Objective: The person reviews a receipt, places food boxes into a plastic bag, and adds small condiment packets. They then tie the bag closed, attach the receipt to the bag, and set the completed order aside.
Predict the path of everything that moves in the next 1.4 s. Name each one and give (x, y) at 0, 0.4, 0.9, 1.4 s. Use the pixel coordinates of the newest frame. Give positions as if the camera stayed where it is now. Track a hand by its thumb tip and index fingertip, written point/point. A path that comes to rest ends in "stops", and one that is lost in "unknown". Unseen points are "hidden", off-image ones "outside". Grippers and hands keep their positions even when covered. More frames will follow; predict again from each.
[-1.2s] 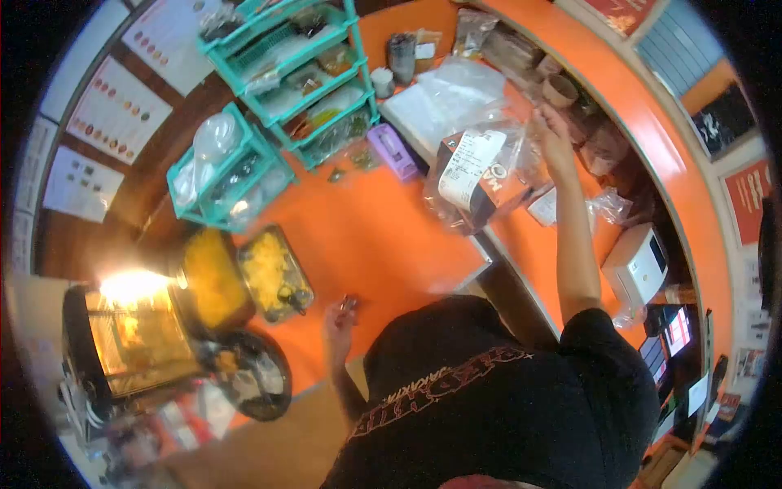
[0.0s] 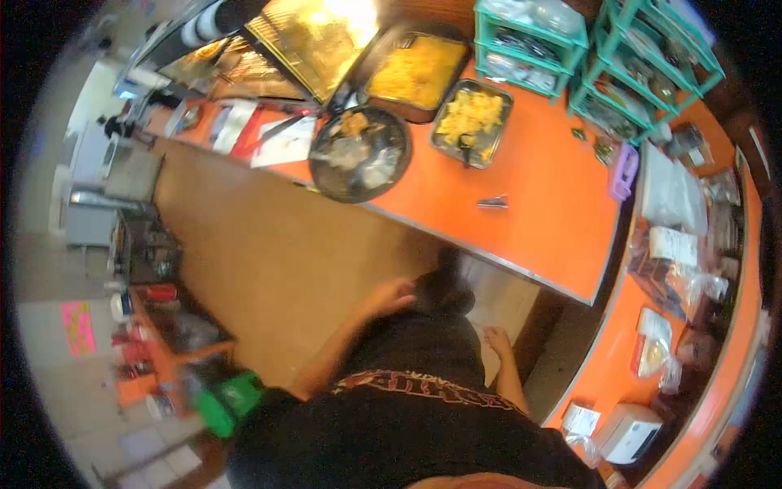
clear plastic glove: (346, 153) (346, 153) (287, 163) (238, 161)
left hand: (411, 298)/(410, 287) (342, 297)/(344, 289) (248, 244)/(252, 239) (232, 175)/(232, 175)
right hand: (484, 326)/(486, 329) (377, 178)/(383, 178) (268, 190)/(273, 187) (231, 148)/(228, 153)

